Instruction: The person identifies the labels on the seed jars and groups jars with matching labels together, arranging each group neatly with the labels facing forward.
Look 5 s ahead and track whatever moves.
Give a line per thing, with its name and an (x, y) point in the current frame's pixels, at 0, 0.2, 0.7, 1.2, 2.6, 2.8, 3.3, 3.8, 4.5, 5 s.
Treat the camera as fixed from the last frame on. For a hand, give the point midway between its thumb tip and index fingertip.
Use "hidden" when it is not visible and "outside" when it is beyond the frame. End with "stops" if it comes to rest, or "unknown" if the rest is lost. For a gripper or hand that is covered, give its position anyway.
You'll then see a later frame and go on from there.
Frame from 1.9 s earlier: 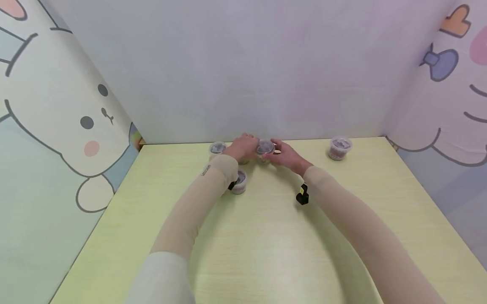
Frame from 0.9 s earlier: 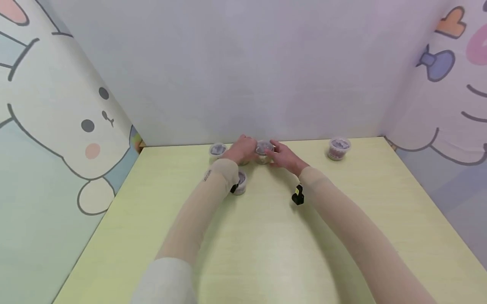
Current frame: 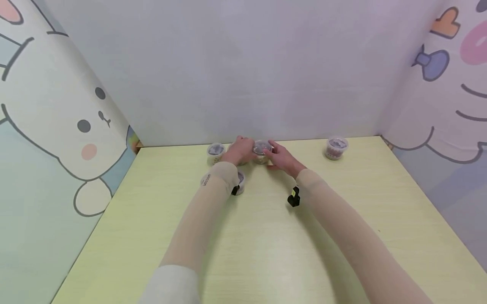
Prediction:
seed jar with purple label: (336, 148) (336, 148) (336, 148) (336, 148) (336, 147) (336, 148) (337, 149) (336, 149) (318, 139) (290, 139)
left hand: (256, 154) (256, 154) (257, 153) (288, 147) (332, 149) (331, 149) (331, 150) (331, 150) (314, 134) (284, 136)
right hand: (266, 145) (266, 145) (270, 145) (309, 142) (347, 141) (347, 141) (348, 140) (345, 143) (327, 139) (301, 141)

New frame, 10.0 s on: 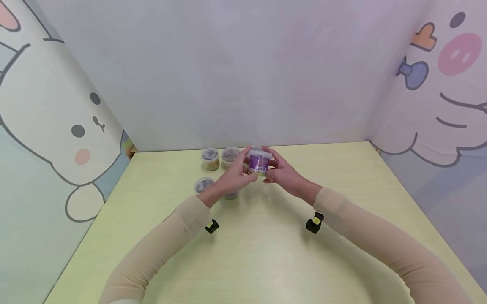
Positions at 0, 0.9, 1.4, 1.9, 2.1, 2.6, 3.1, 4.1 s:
seed jar with purple label: (259, 163) (258, 165) (258, 164) (257, 174) (256, 178) (253, 183) stops
left hand: (254, 161) (254, 164) (254, 164) (255, 174) (254, 179) (250, 183) (246, 183) (245, 185)
right hand: (265, 160) (266, 157) (263, 157) (260, 171) (257, 175) (255, 181) stops

